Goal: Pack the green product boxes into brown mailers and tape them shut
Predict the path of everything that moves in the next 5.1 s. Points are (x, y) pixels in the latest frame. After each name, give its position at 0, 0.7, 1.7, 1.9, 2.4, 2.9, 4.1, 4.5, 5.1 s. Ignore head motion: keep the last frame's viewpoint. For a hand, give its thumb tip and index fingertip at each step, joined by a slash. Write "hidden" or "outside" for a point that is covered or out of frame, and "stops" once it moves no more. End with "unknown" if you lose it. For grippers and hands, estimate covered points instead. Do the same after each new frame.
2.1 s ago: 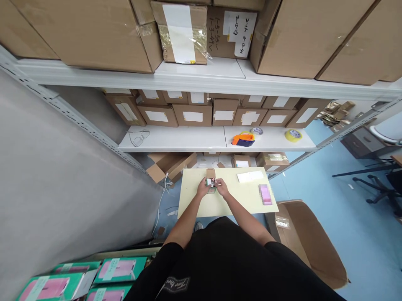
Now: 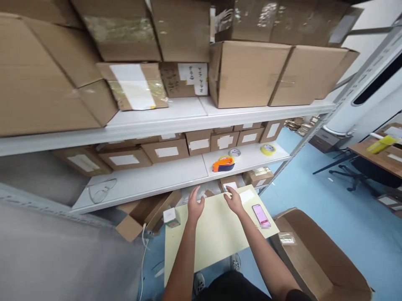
orange and blue tape dispenser: (224, 164) (222, 164) (230, 212) (237, 217) (246, 221) (249, 223) stops
left hand: (201, 197)/(200, 186) (203, 207)/(201, 198) (189, 231)/(191, 222) (192, 237)/(193, 228) (212, 250)/(212, 242) outside unknown
right hand: (225, 194)/(225, 186) (224, 170)/(222, 166) (230, 220)/(230, 213) (237, 224)/(237, 217) (251, 230)/(248, 225) (220, 255)/(215, 243) unknown

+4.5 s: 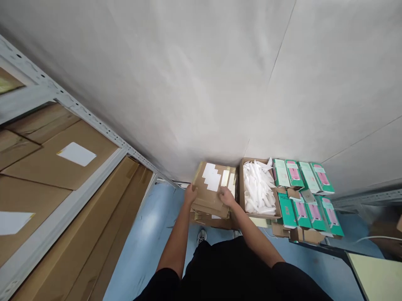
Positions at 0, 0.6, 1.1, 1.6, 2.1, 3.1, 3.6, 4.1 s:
brown cardboard mailer box: (214, 186) (209, 185) (223, 178) (331, 236) outside outside outside outside
left hand: (200, 188)/(198, 184) (192, 183)/(192, 182) (199, 180)/(204, 170) (284, 230)/(293, 201) outside outside unknown
right hand: (221, 197)/(219, 188) (217, 195)/(224, 186) (237, 199)/(244, 189) outside/(375, 277) outside outside outside outside

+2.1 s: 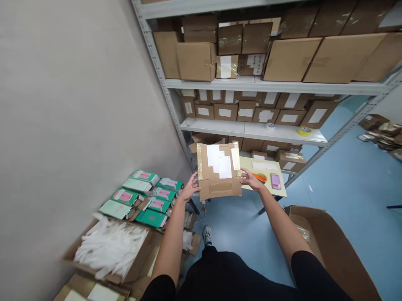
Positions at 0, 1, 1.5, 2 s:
brown cardboard mailer box: (219, 170) (230, 158) (237, 160) (236, 159)
left hand: (201, 188)/(198, 172) (232, 162)/(226, 156) unknown
right hand: (241, 181)/(239, 168) (231, 177)/(234, 168) (246, 171)/(245, 167) (243, 163)/(246, 160)

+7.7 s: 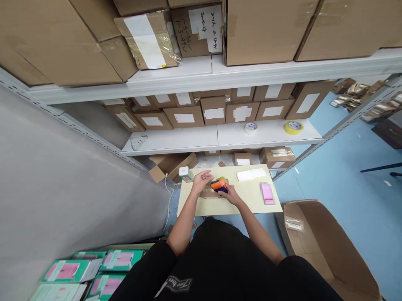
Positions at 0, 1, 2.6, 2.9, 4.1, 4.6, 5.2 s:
orange and blue tape dispenser: (219, 186) (222, 190) (217, 185) (216, 185) (235, 189) (251, 195) (252, 198)
left hand: (214, 178)/(211, 172) (193, 176)/(194, 176) (202, 186)/(201, 190) unknown
right hand: (218, 192)/(219, 185) (222, 193)/(226, 192) (213, 186)/(219, 186) (213, 185)/(218, 185) (232, 189)/(238, 188) (243, 190)/(245, 194) (224, 182)/(228, 186)

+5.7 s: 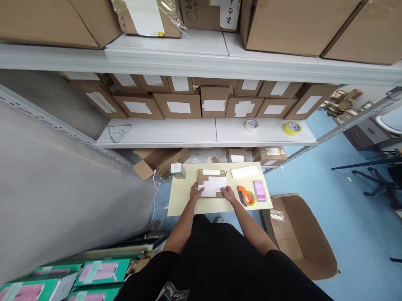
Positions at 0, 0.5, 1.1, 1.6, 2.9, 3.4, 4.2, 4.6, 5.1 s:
brown cardboard mailer box: (212, 183) (216, 179) (216, 180) (211, 180) (186, 233) outside outside outside outside
left hand: (205, 186)/(199, 182) (206, 191)/(200, 181) (215, 184)/(217, 181) (206, 194)/(204, 181) (188, 257)/(190, 252) outside outside outside outside
right hand: (221, 188)/(223, 186) (226, 192)/(227, 184) (224, 183)/(222, 179) (219, 193)/(219, 171) (182, 224)/(176, 215) outside outside outside outside

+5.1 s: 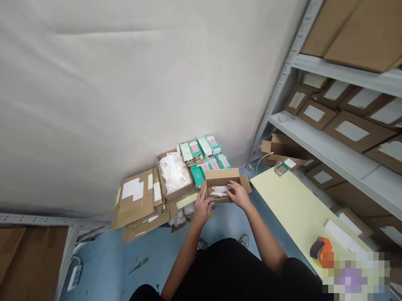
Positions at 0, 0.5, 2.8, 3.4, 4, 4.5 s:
green and white product box: (285, 167) (285, 167) (303, 191) (298, 190) (274, 194) (222, 197)
brown cardboard mailer box: (223, 186) (284, 186) (304, 187) (304, 186) (278, 191) (221, 195)
white packing paper wad: (220, 191) (283, 189) hidden hidden hidden hidden
left hand: (212, 203)/(214, 200) (266, 192)/(268, 191) (297, 184)/(300, 173) (289, 193)/(290, 193) (268, 203)/(269, 203) (221, 213)/(221, 212)
right hand: (227, 191)/(226, 186) (297, 193)/(300, 185) (321, 192)/(329, 198) (318, 199)/(329, 199) (297, 188)/(300, 179) (225, 183)/(222, 175)

